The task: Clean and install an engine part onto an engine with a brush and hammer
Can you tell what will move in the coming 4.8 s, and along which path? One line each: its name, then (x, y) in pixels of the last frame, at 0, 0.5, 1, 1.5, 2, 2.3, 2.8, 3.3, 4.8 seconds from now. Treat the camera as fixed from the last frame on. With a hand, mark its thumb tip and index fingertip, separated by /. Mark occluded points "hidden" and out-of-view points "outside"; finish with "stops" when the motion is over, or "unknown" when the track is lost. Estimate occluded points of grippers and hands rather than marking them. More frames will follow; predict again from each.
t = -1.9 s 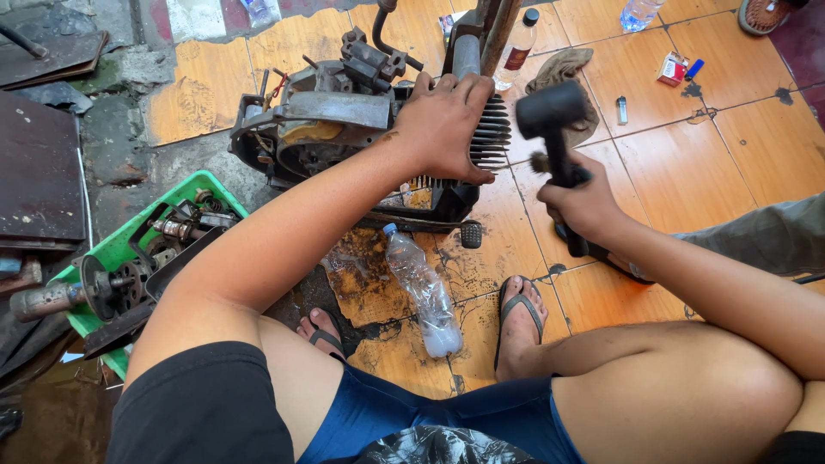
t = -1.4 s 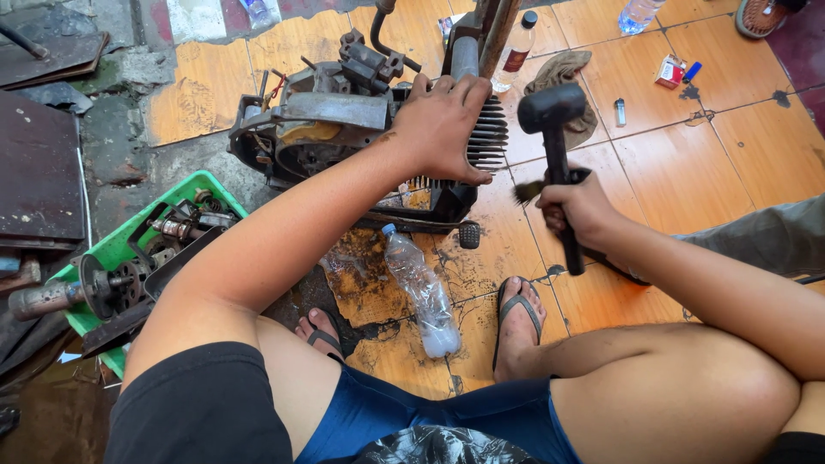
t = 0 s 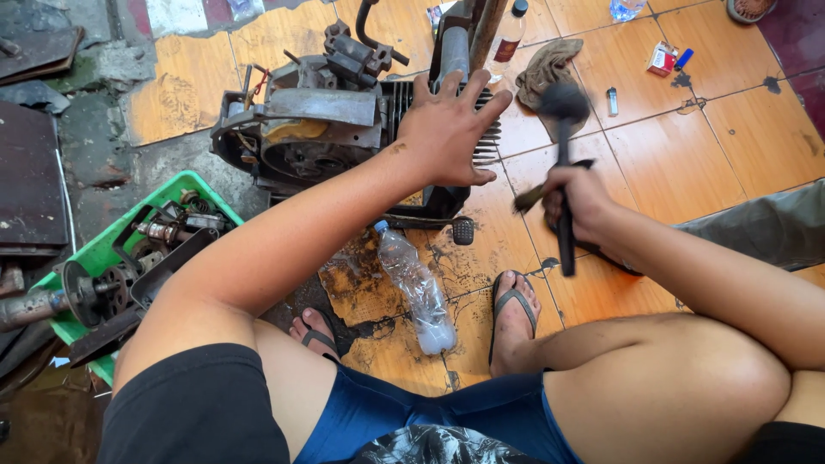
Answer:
black rubber mallet: (563, 148) (534, 176) (560, 154) (598, 127) (605, 126) (583, 128) (611, 124) (588, 134) (573, 147)
paintbrush with wooden handle: (549, 187) (541, 205) (566, 177) (590, 158) (587, 156) (585, 155) (596, 138) (576, 150) (557, 168)
left hand: (495, 181)/(508, 92) (495, 179)/(507, 93) (496, 182)/(509, 91) (496, 181)/(512, 88) (496, 181)/(512, 87) (497, 180)/(513, 86) (500, 181)/(499, 72) (494, 184)/(485, 78) (495, 181)/(486, 78)
right hand: (546, 190)/(566, 188) (538, 213)/(557, 202) (535, 191)/(542, 165) (563, 150)/(573, 155) (563, 148)/(569, 148) (558, 149)/(569, 155) (562, 151)/(572, 150) (547, 167)/(558, 168) (554, 184)/(564, 178)

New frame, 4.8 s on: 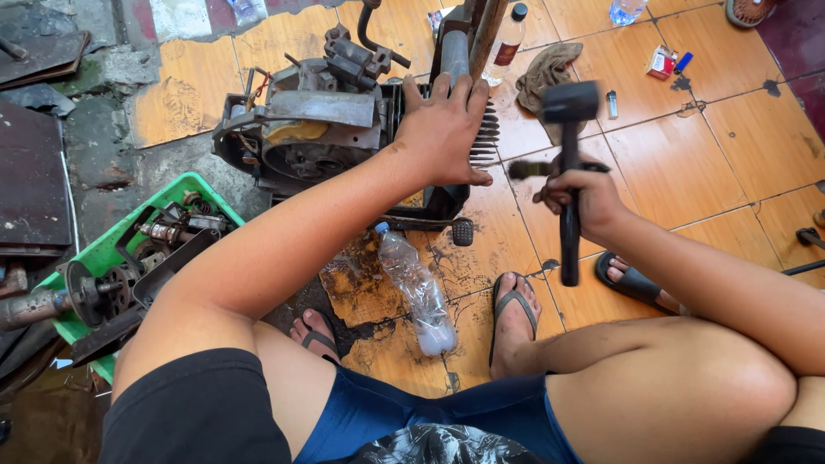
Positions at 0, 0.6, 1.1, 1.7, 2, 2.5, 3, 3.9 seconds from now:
black rubber mallet: (570, 148) (577, 145) (538, 173) (595, 135) (552, 159) (578, 134) (625, 114) (601, 121)
paintbrush with wooden handle: (554, 169) (536, 169) (527, 188) (563, 149) (542, 172) (550, 147) (572, 127) (551, 139)
right hand: (552, 185)/(561, 179) (565, 188)/(563, 178) (541, 209)/(547, 208) (575, 175)/(575, 160) (543, 191)/(555, 182) (549, 162)/(565, 161) (567, 141)/(590, 150) (557, 158)/(580, 157)

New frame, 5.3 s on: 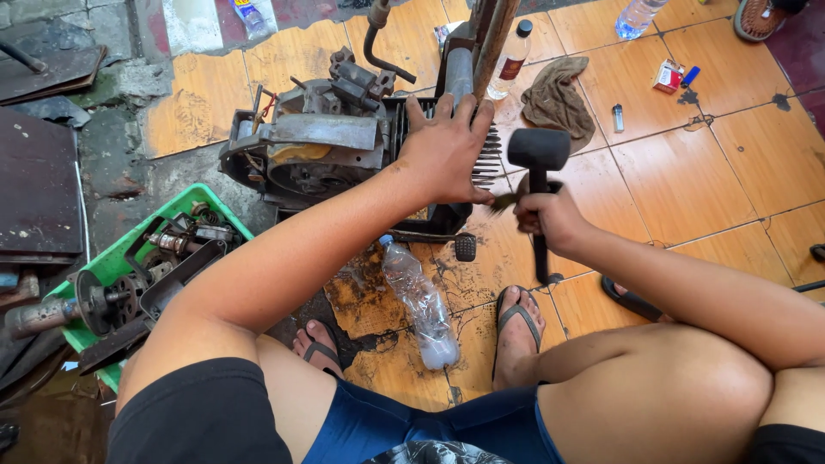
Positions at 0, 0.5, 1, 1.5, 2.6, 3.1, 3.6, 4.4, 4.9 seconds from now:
black rubber mallet: (538, 183) (576, 189) (582, 177) (543, 168) (539, 178) (582, 150) (538, 185) (550, 179) (601, 153)
paintbrush with wooden handle: (522, 196) (535, 157) (540, 142) hidden (502, 209) (542, 165) (513, 211) (528, 183) (554, 154)
left hand: (491, 203)/(488, 105) (475, 211)/(486, 105) stops
right hand: (520, 211)/(530, 200) (530, 201)/(540, 190) (534, 186)/(544, 170) (531, 187)/(531, 161) (523, 210)/(536, 197) (540, 182)/(559, 181) (524, 206)/(532, 207) (527, 205)/(546, 188) (543, 179)/(557, 176)

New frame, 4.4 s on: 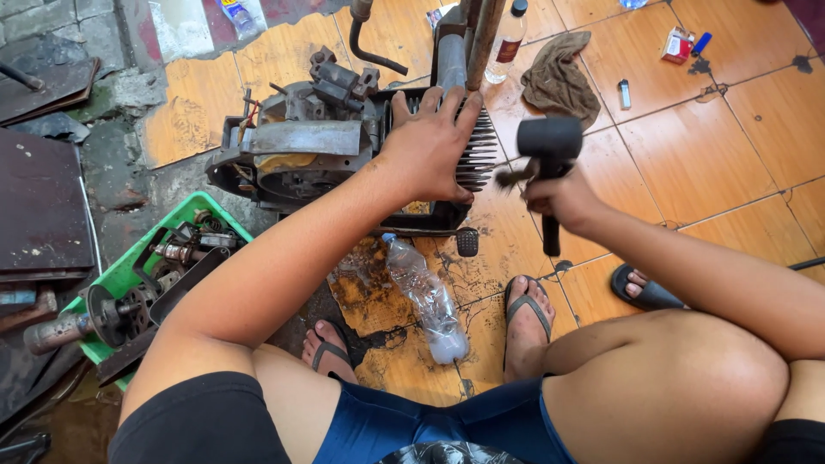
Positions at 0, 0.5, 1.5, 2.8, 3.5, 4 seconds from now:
black rubber mallet: (549, 168) (602, 136) (596, 98) (658, 190) (548, 184) (638, 170)
paintbrush with wooden handle: (526, 173) (552, 140) (555, 123) (579, 194) (498, 103) (488, 79)
left hand: (474, 200)/(478, 92) (473, 202)/(477, 92) (476, 203)/(479, 93) (562, 223)/(550, 210) (482, 207)/(465, 107) (479, 123)/(464, 103)
right hand: (525, 195)/(544, 177) (542, 167)/(557, 163) (547, 130)/(573, 131) (631, 221)/(619, 195) (527, 189)/(544, 205) (583, 172)/(583, 174)

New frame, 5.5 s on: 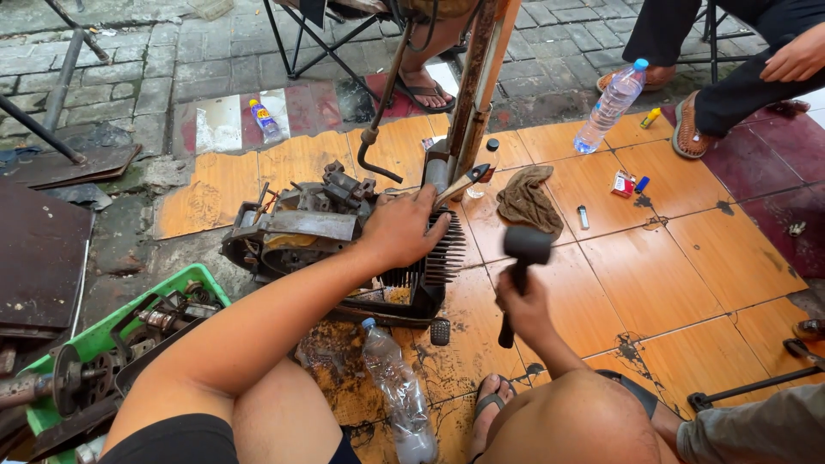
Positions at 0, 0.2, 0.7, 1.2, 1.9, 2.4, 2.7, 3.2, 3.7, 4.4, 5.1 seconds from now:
black rubber mallet: (520, 268) (559, 279) (510, 280) (574, 246) (526, 260) (497, 282) (498, 280) (534, 279) (508, 272) (505, 273) (491, 274)
paintbrush with wooden handle: (454, 189) (454, 190) (458, 189) (459, 191) (461, 199) (464, 197) (465, 199) (464, 199) (463, 198) (471, 218) (472, 214)
left hand: (448, 220)/(432, 206) (448, 221)/(433, 207) (448, 222)/(433, 206) (449, 221)/(436, 204) (470, 232)/(442, 210) (468, 225)/(442, 209) (466, 227)/(442, 212) (461, 230)/(443, 207) (459, 231)/(444, 208) (447, 287)/(457, 213) (447, 283)/(456, 209)
right hand: (506, 277)/(503, 279) (528, 277)/(525, 282) (490, 281)/(495, 295) (523, 245)/(529, 262) (497, 273)/(511, 277) (473, 291)/(480, 284) (483, 291)/(494, 283) (495, 285)/(501, 282) (485, 279)/(491, 275) (482, 281)/(486, 278) (473, 285)/(474, 280)

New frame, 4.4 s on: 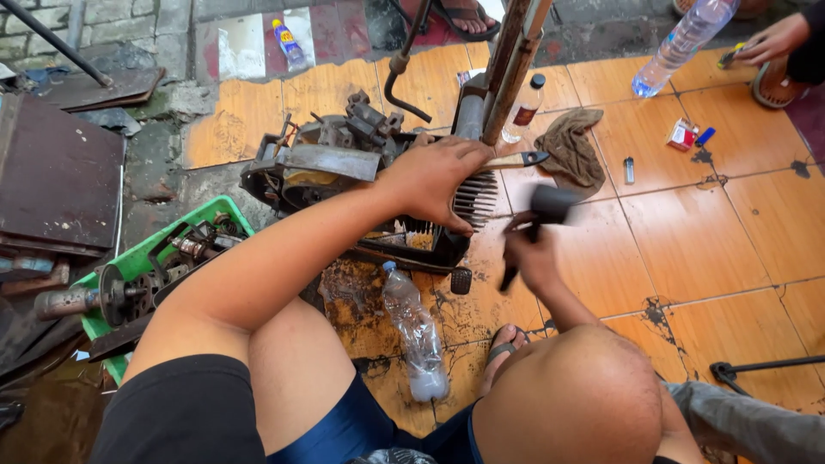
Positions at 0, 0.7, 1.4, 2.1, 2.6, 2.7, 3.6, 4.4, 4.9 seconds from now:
black rubber mallet: (536, 224) (521, 225) (526, 224) (528, 229) (581, 212) (547, 221) (573, 217) (521, 227) (555, 218)
right hand: (510, 231)/(515, 228) (499, 234)/(502, 229) (501, 234)/(504, 228) (501, 238)/(503, 232) (527, 215)/(533, 210) (513, 224)/(518, 219) (524, 215)/(528, 211) (504, 229)/(503, 224) (513, 223)/(515, 218)

